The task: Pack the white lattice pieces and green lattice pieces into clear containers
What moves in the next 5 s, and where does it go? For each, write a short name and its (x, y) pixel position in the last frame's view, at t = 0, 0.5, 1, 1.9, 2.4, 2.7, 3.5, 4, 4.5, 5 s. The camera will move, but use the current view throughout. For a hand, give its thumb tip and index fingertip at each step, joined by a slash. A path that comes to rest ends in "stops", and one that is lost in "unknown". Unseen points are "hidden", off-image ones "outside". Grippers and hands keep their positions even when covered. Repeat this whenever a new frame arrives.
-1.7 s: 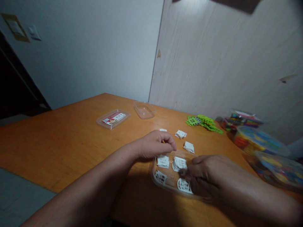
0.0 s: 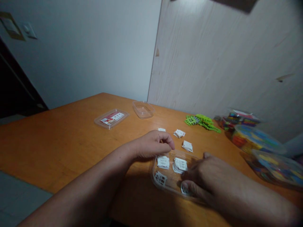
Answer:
white lattice piece: (187, 146) (187, 146) (187, 145) (188, 188) (188, 188) (188, 188) (188, 188) (188, 189) stops
left hand: (172, 152)/(173, 151) (171, 151)/(172, 150) (171, 151)/(172, 150) (172, 151)/(172, 150) (170, 150)/(172, 150) (174, 150)/(176, 147) (186, 175)/(198, 183) (188, 186)/(197, 195) (193, 191)/(198, 202) (185, 182)/(192, 185)
right hand: (186, 183)/(196, 193) (194, 141)/(192, 138) (187, 148)/(188, 147) (195, 186)/(197, 185) (202, 144)/(202, 148) (211, 156)/(210, 161) (207, 149)/(200, 147) (205, 153)/(202, 138) (200, 154)/(196, 139) (201, 155)/(196, 139)

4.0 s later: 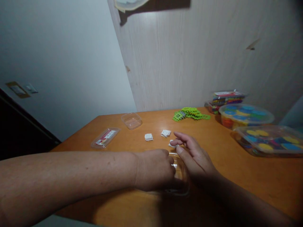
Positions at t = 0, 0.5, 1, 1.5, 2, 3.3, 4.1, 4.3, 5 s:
left hand: (169, 184)/(176, 190) (172, 188)/(176, 196) (167, 180)/(175, 181) (167, 188)/(162, 178) (168, 185)/(167, 182) (164, 159)/(163, 162) (136, 132)/(135, 138) (138, 133)/(137, 138) (139, 133)/(139, 139)
right hand: (179, 149)/(175, 135) (176, 151)/(172, 137) (177, 151)/(172, 138) (176, 151)/(172, 138) (176, 152)/(172, 138) (178, 151)/(174, 138) (179, 142)/(178, 138) (177, 146)/(179, 146) (175, 144)/(176, 145)

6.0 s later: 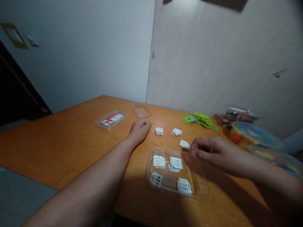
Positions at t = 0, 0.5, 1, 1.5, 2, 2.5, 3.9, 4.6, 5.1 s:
white lattice piece: (185, 144) (183, 143) (182, 146) (157, 179) stops
white lattice piece: hidden hidden hidden (183, 145) (183, 145) (183, 144) (183, 186) (186, 189) (186, 189)
right hand: (193, 153)/(195, 159) (187, 148)/(189, 148) (185, 151)/(185, 152) (161, 177)/(167, 181) (185, 144)/(186, 145) (185, 148)/(185, 147) (192, 186)/(184, 187) (190, 147)/(189, 147) (187, 146)/(188, 148)

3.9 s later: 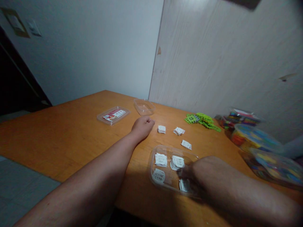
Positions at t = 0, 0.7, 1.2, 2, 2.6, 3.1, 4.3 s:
white lattice piece: (187, 144) (187, 144) (186, 142) (159, 176) (159, 176) (159, 176) hidden
white lattice piece: hidden hidden hidden hidden (186, 144) (182, 146) (161, 179)
right hand: (194, 185)/(186, 186) (192, 146)/(191, 146) (189, 146)/(190, 147) (174, 159)/(174, 165) (187, 148)/(188, 146) (185, 152)/(182, 150) (168, 179)/(171, 182)

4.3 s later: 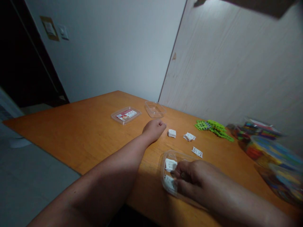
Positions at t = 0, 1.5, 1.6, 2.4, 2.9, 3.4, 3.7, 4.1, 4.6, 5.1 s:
white lattice piece: (197, 152) (196, 150) (196, 150) (207, 182) (197, 195) (197, 195) (197, 195) hidden hidden hidden
white lattice piece: hidden hidden hidden (200, 152) (200, 152) (196, 151) (205, 154) (202, 191) (199, 196) (199, 195)
right hand: (180, 184)/(182, 188) (202, 155)/(200, 155) (199, 155)/(199, 154) (216, 192)/(211, 188) (217, 165)/(215, 168) (199, 156)/(199, 154) (205, 156)/(206, 158) (215, 194)/(213, 188) (204, 195)/(195, 200) (209, 180)/(206, 187)

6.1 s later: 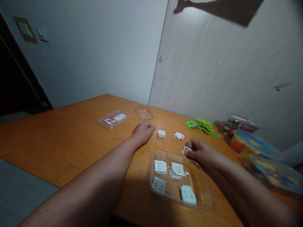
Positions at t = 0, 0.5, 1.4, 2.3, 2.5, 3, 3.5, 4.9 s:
large clear plastic container: (180, 180) (180, 180) (180, 180) (180, 180) (180, 181) (177, 190) (174, 167) (170, 166)
white lattice piece: (187, 150) (195, 166) (190, 192) (189, 195) (189, 195) hidden hidden hidden
right hand: (185, 153)/(190, 151) (198, 161)/(198, 168) (196, 181)/(193, 187) (193, 184)/(194, 193) (193, 200)/(192, 194) (190, 220)/(186, 212) (189, 190)/(190, 194) (173, 170)/(172, 176)

